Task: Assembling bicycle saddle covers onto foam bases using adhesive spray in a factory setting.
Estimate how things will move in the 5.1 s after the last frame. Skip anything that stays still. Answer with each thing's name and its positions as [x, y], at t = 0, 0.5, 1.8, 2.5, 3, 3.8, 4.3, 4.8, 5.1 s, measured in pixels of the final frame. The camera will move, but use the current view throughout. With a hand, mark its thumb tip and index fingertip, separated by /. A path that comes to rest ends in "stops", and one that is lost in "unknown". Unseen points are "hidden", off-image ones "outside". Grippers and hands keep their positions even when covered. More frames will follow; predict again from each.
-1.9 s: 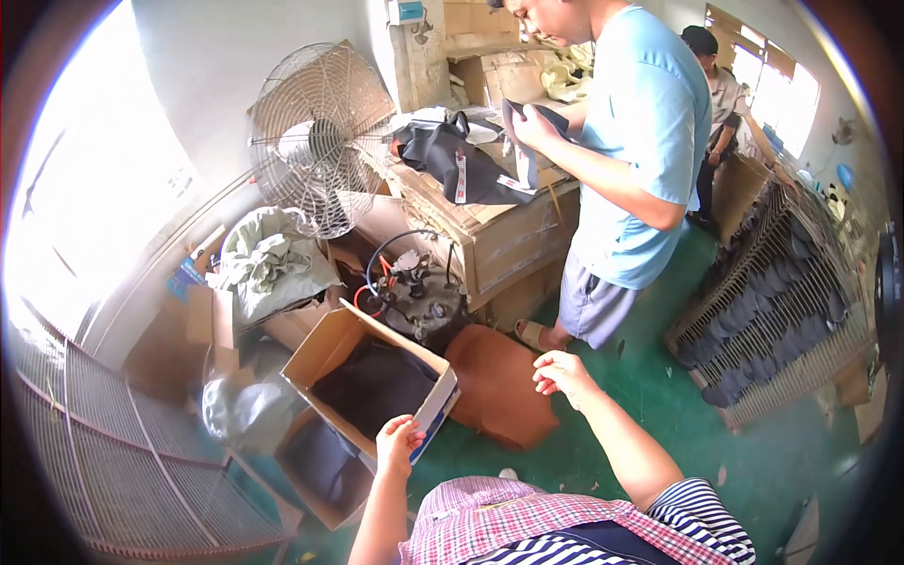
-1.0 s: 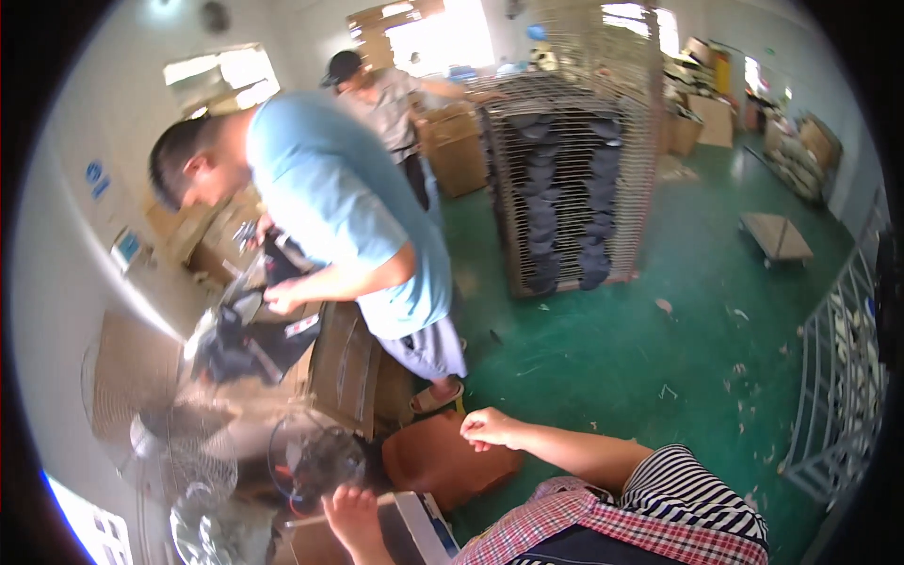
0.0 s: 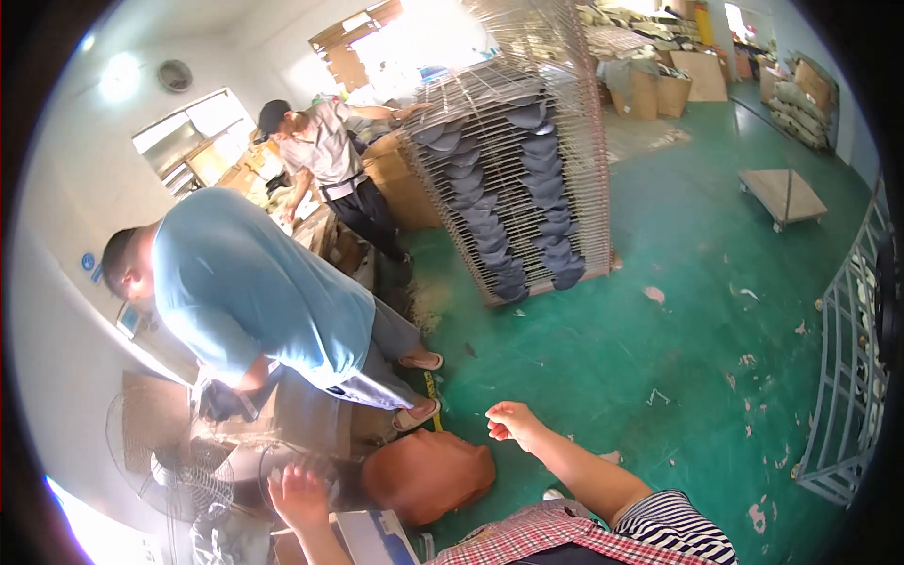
black saddle cover with grey lining: hidden hidden [244, 391] [244, 391] [244, 391] [290, 413] [275, 462] outside hidden
black saddle cover with pink and white print: [249, 390] [249, 390] [249, 390] [249, 390] [249, 390] [336, 415] [334, 494] outside outside
left hand: [268, 479]/[287, 470] outside [268, 549]/[272, 544] [276, 517]/[279, 513] [258, 505]/[260, 503] [244, 411]/[216, 399] [240, 492]/[227, 476] unknown
right hand: [489, 415]/[488, 416] [405, 473]/[405, 474] [307, 424]/[309, 424] [306, 397]/[308, 397] [279, 394]/[280, 392] [265, 408]/[265, 384] [254, 494]/[253, 488] outside unknown

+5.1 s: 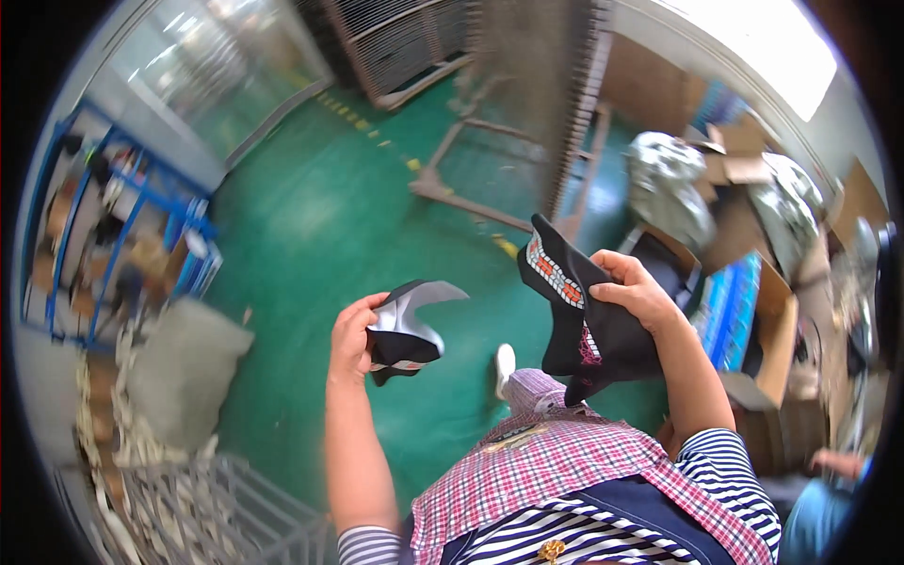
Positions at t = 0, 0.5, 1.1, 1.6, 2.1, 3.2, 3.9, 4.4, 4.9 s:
black saddle cover with grey lining: [405, 328] [240, 274] [220, 164] [224, 115] [251, 94] [240, 68] [226, 78] [205, 95] [190, 99]
black saddle cover with pink and white print: [586, 318] [319, 246] [262, 130] [231, 101] [250, 81] [234, 60] [219, 71] [203, 86] [187, 90]
clear plastic door curtain panel: hidden [266, 69] [266, 69] [266, 69] [266, 69] [287, 32] hidden hidden hidden
left hand: [373, 317]/[387, 297] [202, 273]/[208, 257] [188, 176]/[191, 171] [214, 138]/[216, 138] [223, 101]/[224, 102] [172, 105]/[170, 106] [179, 99]/[175, 99] [193, 136]/[192, 138] [179, 126]/[180, 127]
right hand: [593, 295]/[581, 270] [284, 245]/[274, 217] [242, 118]/[238, 121] [220, 90]/[219, 91] [239, 72]/[239, 73] [233, 53]/[233, 53] [220, 65]/[220, 65] [201, 88]/[202, 89] [189, 89]/[189, 90]

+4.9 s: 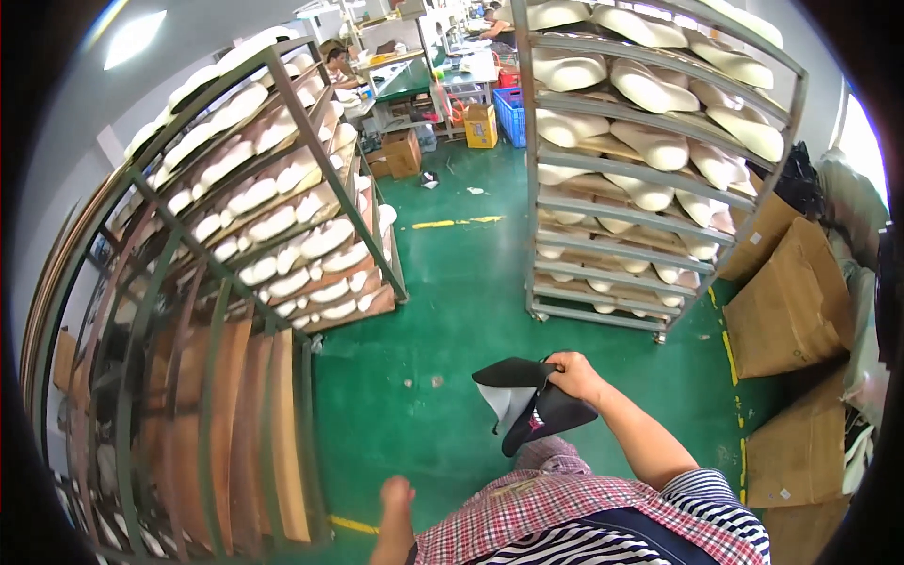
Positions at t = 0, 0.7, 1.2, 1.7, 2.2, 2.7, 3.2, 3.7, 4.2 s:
black saddle cover with grey lining: [508, 387] [440, 213] [464, 138] [438, 101] [371, 84] [331, 92] [336, 117] hidden hidden
black saddle cover with pink and white print: [548, 415] [453, 204] [462, 130] [437, 90] [377, 76] [343, 87] [343, 112] [341, 114] hidden
left hand: [410, 488]/[409, 486] [387, 342]/[382, 340] [396, 196]/[396, 197] [391, 192]/[391, 194] [374, 193]/[375, 195] [371, 180]/[372, 182] [381, 167]/[384, 170] [441, 178]/[442, 178] [494, 198]/[492, 199]
right hand: [551, 376]/[546, 368] [459, 210]/[459, 207] [475, 137]/[475, 135] [443, 99]/[441, 98] [379, 78]/[378, 79] [336, 83]/[334, 83] [357, 119]/[353, 115] [386, 156]/[381, 159] [404, 203]/[401, 210]

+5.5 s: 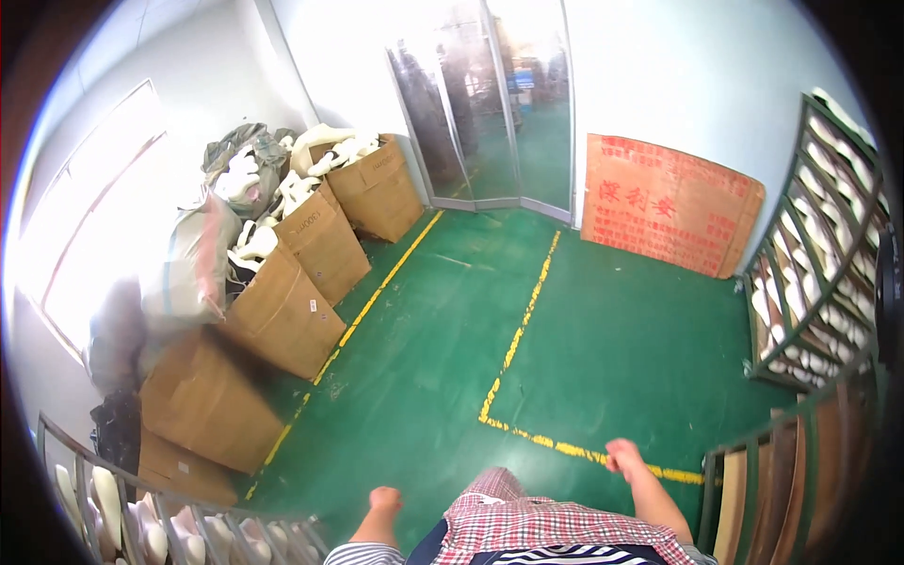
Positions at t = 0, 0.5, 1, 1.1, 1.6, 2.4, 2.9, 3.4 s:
clear plastic door curtain panel: [537, 106] [537, 106] [537, 106] [537, 106] [533, 56] [575, 87] [586, 117] [552, 131]
clear plastic door curtain panel: [452, 120] [452, 120] [452, 120] [452, 120] [490, 47] hidden hidden hidden
left hand: [400, 491]/[402, 492] [453, 337]/[455, 337] [468, 187]/[471, 191] [469, 168]/[472, 173] [507, 110]/[509, 111] [508, 104]/[507, 105] [564, 113]/[566, 114] [584, 120]/[583, 123]
right hand: [613, 453]/[612, 453] [624, 333]/[617, 331] [555, 167]/[554, 169] [537, 136]/[536, 138] [527, 108]/[523, 106] [591, 98]/[592, 100] [604, 134]/[603, 136] [574, 153]/[574, 155]

